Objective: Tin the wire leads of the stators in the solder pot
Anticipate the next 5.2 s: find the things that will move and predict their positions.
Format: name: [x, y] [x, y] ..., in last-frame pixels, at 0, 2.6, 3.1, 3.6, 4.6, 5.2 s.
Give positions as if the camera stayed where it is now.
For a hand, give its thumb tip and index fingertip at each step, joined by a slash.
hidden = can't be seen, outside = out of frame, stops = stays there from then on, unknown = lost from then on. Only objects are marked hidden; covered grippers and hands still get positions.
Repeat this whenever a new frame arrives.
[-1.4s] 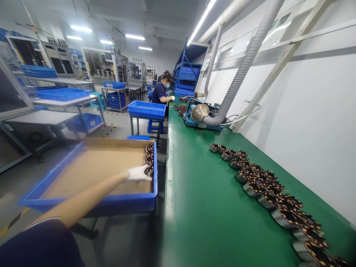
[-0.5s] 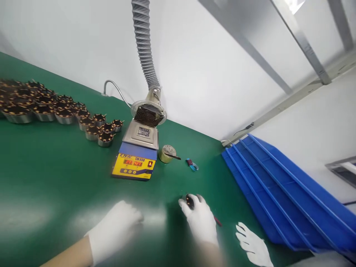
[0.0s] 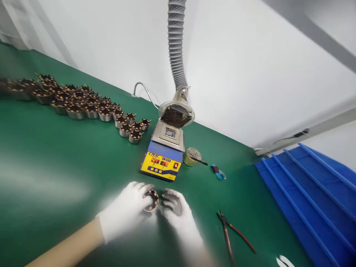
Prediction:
copper-wound stator with wire leads: [150, 200] [146, 200] [142, 199] [143, 200] [149, 199] [185, 124]
left hand: [145, 210]/[154, 201] [149, 182]/[147, 182] unknown
right hand: [164, 211]/[167, 195] [152, 195]/[142, 191] [132, 205]/[143, 194] [131, 206]/[145, 191] [137, 209]/[151, 190] [176, 123]/[180, 119]

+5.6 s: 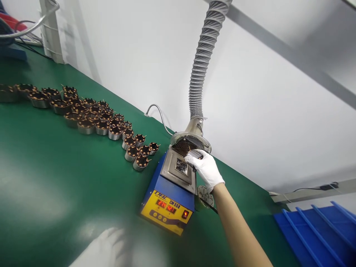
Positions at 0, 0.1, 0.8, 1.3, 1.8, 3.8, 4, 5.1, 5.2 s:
copper-wound stator with wire leads: [195, 158] [194, 158] [192, 158] [214, 162] [209, 169] [235, 197] [222, 180] [202, 172] [201, 172]
left hand: [121, 259]/[127, 256] [122, 259]/[127, 255] [121, 262]/[128, 254] [124, 257]/[125, 253] [125, 255]/[128, 247] unknown
right hand: [186, 157]/[190, 150] [184, 157]/[188, 151] [183, 157]/[186, 152] [209, 151]/[208, 152] [206, 159]/[204, 158] [246, 218]/[243, 180] [211, 188]/[219, 167] [196, 182]/[202, 163] [195, 182]/[202, 162]

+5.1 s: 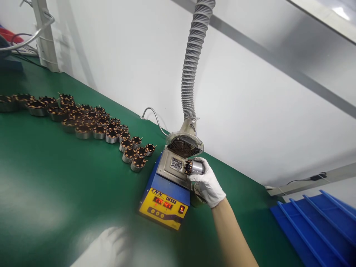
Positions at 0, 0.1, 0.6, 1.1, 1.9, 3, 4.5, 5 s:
copper-wound stator with wire leads: [195, 168] [194, 168] [216, 173] [221, 183] [192, 163] [190, 163] [205, 162] [201, 157]
right hand: [189, 178]/[195, 159] [188, 177]/[194, 159] [212, 183]/[220, 164] [224, 195]/[226, 171] [192, 166]/[185, 156] [192, 167]/[183, 156] [199, 163]/[209, 156] [195, 157]/[202, 154]

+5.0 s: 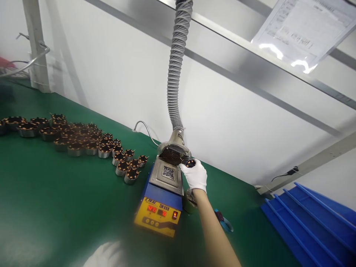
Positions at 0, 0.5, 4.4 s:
right hand: [183, 163]/[189, 160] [198, 176]/[198, 169] [172, 262]/[169, 249]

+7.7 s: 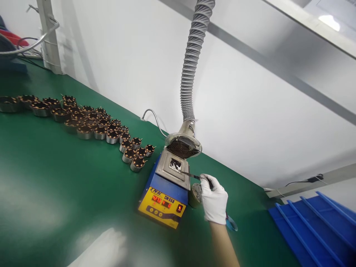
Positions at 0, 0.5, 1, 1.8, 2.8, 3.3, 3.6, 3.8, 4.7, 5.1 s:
thin dark metal scraper: [193, 176] [191, 170] [198, 168] [185, 161] [168, 183] [215, 212] [218, 208] [220, 220] [227, 239] [256, 263]
round yellowish tin of solder dross: [195, 195] [195, 195] [195, 195] [195, 195] [195, 195] [195, 195] [195, 195] [195, 195] [204, 218] [204, 220]
right hand: [203, 178]/[200, 176] [198, 171]/[196, 170] [200, 168]/[198, 168] [188, 156]/[186, 157] [170, 198]/[164, 190] [212, 218]/[212, 209] [219, 204]/[214, 204] [219, 216]/[217, 215] [236, 257]/[229, 249] outside

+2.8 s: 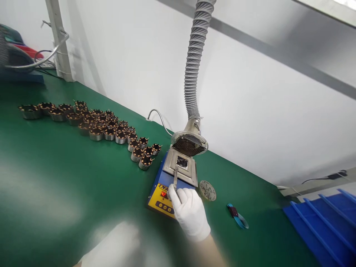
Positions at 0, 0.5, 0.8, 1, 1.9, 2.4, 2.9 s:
thin dark metal scraper: [176, 179] [221, 207] [223, 203] [222, 212] [229, 231] [258, 254] [235, 246]
round yellowish tin of solder dross: [206, 192] [206, 192] [206, 192] [206, 192] [213, 215] [213, 217] [219, 235]
left hand: [141, 254]/[135, 260] [139, 256]/[135, 263] outside unknown
right hand: [178, 194]/[172, 186] [221, 213]/[220, 205] [228, 201]/[222, 201] [228, 212]/[226, 212] [247, 254]/[240, 245] outside/[269, 266] [244, 253]/[231, 241]

